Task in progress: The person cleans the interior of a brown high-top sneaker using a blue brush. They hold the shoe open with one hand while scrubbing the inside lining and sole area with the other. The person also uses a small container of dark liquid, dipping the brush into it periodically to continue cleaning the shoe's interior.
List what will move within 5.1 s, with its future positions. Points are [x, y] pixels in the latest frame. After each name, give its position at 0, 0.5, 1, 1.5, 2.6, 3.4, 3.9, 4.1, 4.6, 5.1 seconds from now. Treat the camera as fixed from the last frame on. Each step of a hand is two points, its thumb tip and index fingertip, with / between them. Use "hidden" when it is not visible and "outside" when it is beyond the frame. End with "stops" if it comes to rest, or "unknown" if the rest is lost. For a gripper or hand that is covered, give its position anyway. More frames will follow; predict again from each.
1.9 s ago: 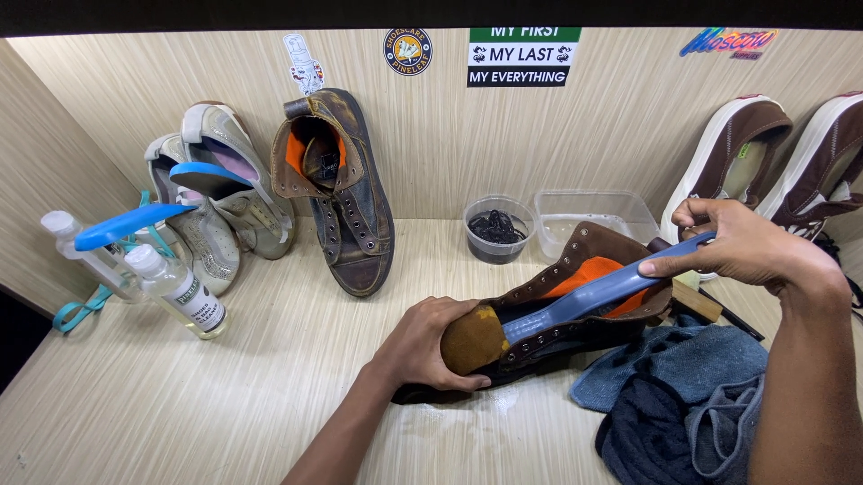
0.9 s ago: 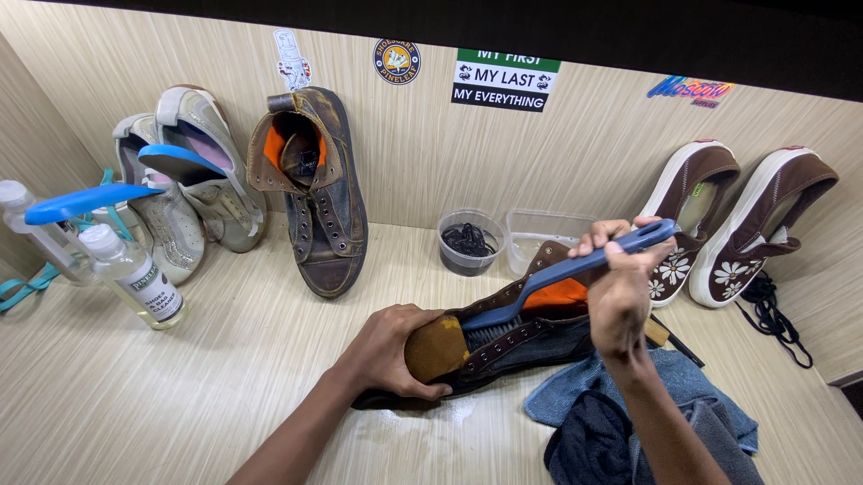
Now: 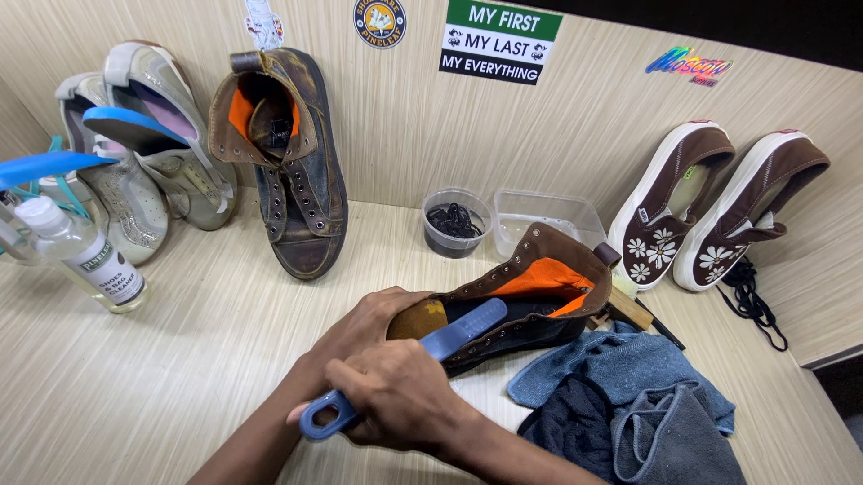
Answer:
blue long-handled brush: [410, 361] [438, 326] [459, 307] [430, 340] [444, 341] [474, 324] [456, 353] [485, 316] [448, 354] [476, 324]
left hand: [418, 324]/[433, 293] [423, 333]/[435, 291] [421, 382]/[417, 366] [424, 341]/[431, 306] [424, 332]/[446, 298] [423, 370]/[441, 298] [423, 348]/[445, 298] [432, 382]/[435, 346] [422, 366]/[443, 297] [420, 372]/[438, 296]
right hand: [301, 418]/[356, 391] [336, 368]/[374, 352] [377, 319]/[390, 316] [357, 388]/[362, 362] [347, 391]/[394, 372] [381, 352]/[406, 345] [364, 374]/[397, 381] [402, 322]/[418, 327] [364, 427]/[397, 421] [390, 345]/[411, 341]

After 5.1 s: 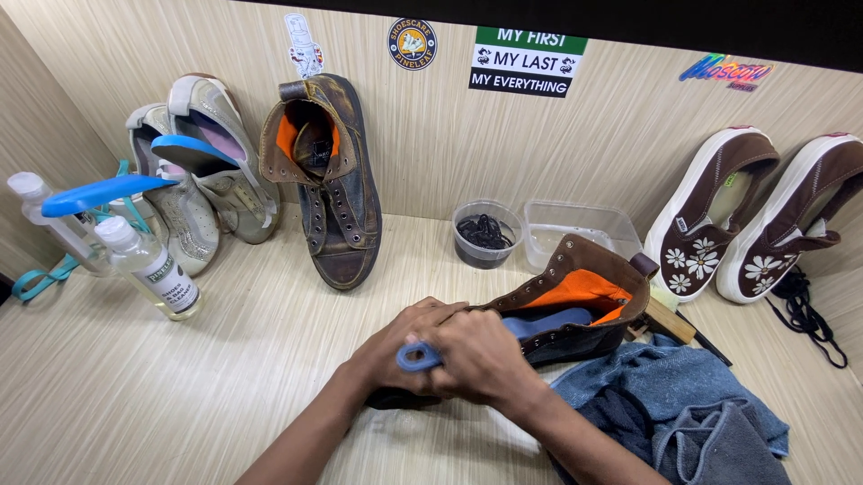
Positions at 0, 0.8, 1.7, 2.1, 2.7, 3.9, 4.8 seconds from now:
blue long-handled brush: [502, 333] [508, 334] [531, 320] [507, 335] [522, 324] [487, 361] [531, 323]
left hand: [446, 379]/[464, 305] [450, 394]/[464, 315] [464, 393]/[465, 337] [452, 369]/[473, 307] [463, 390]/[462, 342] [454, 367]/[473, 308] [463, 396]/[463, 339]
right hand: [417, 351]/[437, 348] [432, 372]/[447, 360] [451, 323]/[470, 332] [434, 345]/[462, 359] [452, 336]/[460, 334] [406, 388]/[438, 397] [452, 325]/[473, 337]

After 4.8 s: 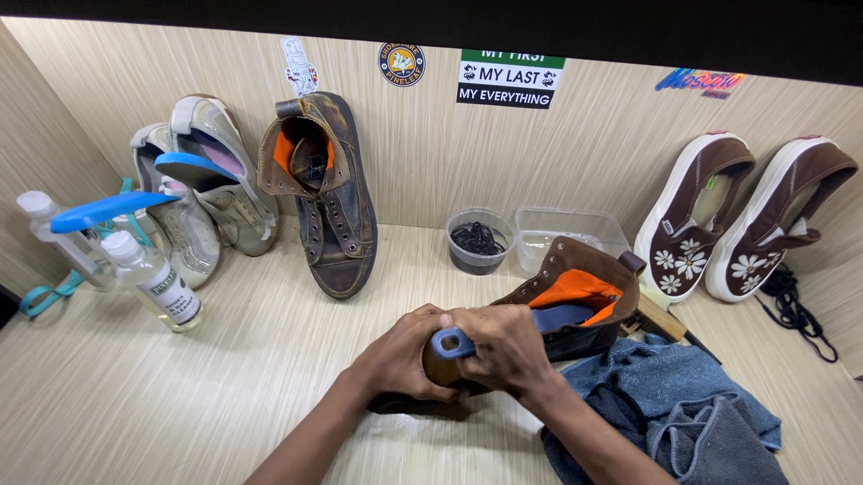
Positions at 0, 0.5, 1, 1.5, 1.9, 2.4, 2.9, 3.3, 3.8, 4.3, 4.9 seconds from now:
blue long-handled brush: [523, 323] [489, 345] [485, 252] [505, 211] [512, 213] [522, 216] [528, 222] [525, 224] [526, 221] [523, 219] [522, 206]
left hand: [460, 397]/[459, 342] [448, 362]/[471, 313] [470, 400]/[483, 334] [467, 400]/[478, 318] stops
right hand: [447, 328]/[468, 339] [415, 380]/[428, 375] [401, 263]/[416, 261] [454, 196]/[456, 203] [465, 199]/[469, 208] [477, 203]/[483, 208] [463, 204]/[478, 221] [460, 214]/[471, 225] [462, 212]/[474, 221] [470, 214]/[477, 221] [466, 198]/[471, 208]

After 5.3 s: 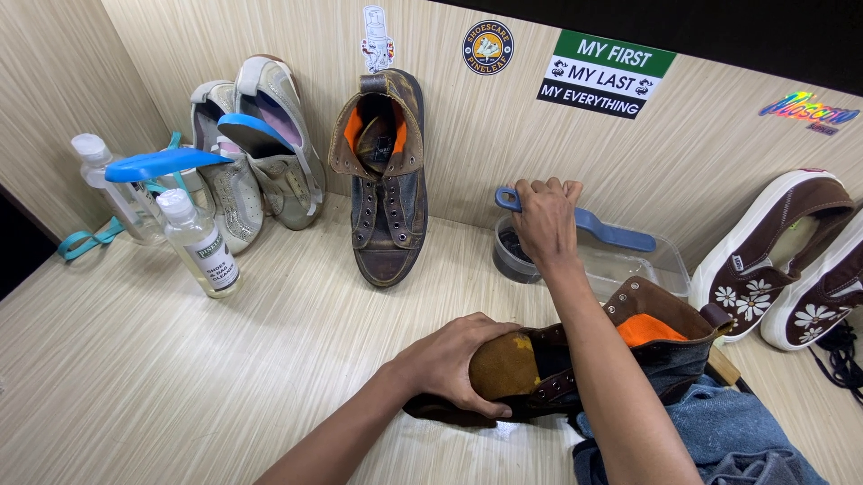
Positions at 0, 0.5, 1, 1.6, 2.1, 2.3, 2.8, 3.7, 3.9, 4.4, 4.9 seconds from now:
blue long-handled brush: [578, 217] [583, 217] [536, 355] [516, 355] [523, 371] [553, 357] [567, 353] [539, 366] [571, 348] [556, 360] [579, 355]
left hand: [507, 418]/[525, 332] [508, 418]/[528, 333] [517, 409]/[523, 340] [499, 408]/[490, 373] [483, 371]/[509, 323] [500, 398]/[496, 366] [499, 408]/[511, 352] [500, 371]/[519, 331] [503, 419]/[497, 366] [505, 403]/[538, 346] [510, 420]/[509, 368]
right hand: [519, 191]/[525, 207] [517, 195]/[521, 193] [437, 370]/[459, 381] [422, 373]/[433, 356] [413, 372]/[442, 374] [458, 351]/[448, 332] [489, 357]/[493, 356] [436, 376]/[448, 373] [470, 328]/[493, 341] [453, 364]/[480, 370] [495, 345]/[507, 357]

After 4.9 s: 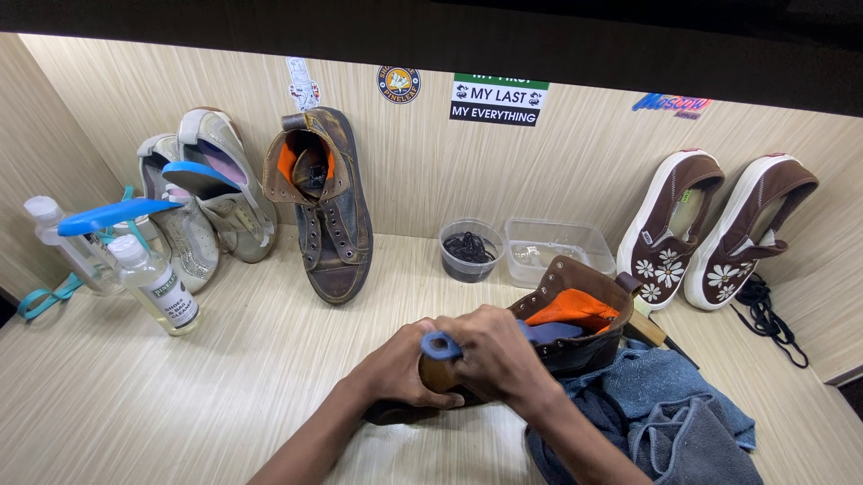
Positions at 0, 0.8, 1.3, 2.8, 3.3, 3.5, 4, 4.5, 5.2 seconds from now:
blue long-handled brush: [515, 334] [511, 332] [502, 339] [491, 349] [504, 341] [501, 347] [492, 351] [517, 349] [522, 344]
left hand: [461, 403]/[458, 357] [460, 403]/[455, 362] [454, 402]/[475, 334] [453, 377]/[464, 353] [467, 396]/[466, 364] [455, 397]/[472, 353] [447, 386]/[466, 328] [460, 406]/[472, 336] [456, 407]/[469, 335]
right hand: [441, 336]/[453, 346] [448, 342]/[455, 343] [413, 366]/[429, 349] [407, 361]/[432, 372] [417, 358]/[415, 343] [410, 367]/[428, 358] [414, 378]/[413, 373] [435, 352]/[456, 364] [437, 348]/[458, 356]

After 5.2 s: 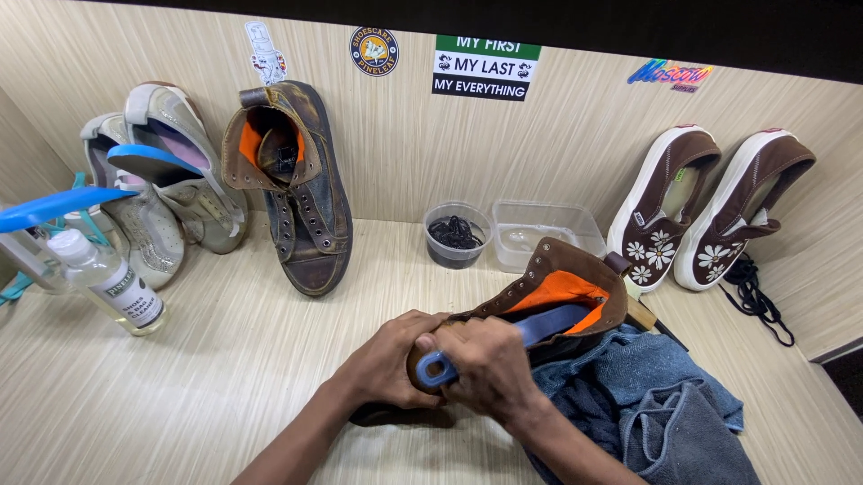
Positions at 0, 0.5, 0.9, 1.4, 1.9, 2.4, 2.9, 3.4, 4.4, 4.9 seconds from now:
blue long-handled brush: [512, 335] [475, 394] [501, 355] [503, 342] [472, 406] [490, 346] [484, 353] [442, 360] [438, 366] [491, 325]
left hand: [444, 402]/[456, 326] [439, 377]/[457, 311] [444, 385]/[451, 308] [440, 390]/[444, 301] [447, 400]/[447, 311] [449, 398]/[444, 314] [441, 387]/[449, 320] [435, 348]/[446, 318] [429, 338]/[443, 315] [445, 395]/[441, 341]
right hand: [423, 343]/[446, 350] [371, 434]/[418, 433] [414, 384]/[440, 387] [419, 369]/[444, 374] outside/[419, 477] [427, 363]/[458, 385] [409, 376]/[440, 388] [353, 381]/[391, 386] [344, 405]/[385, 399] [408, 330]/[433, 343]

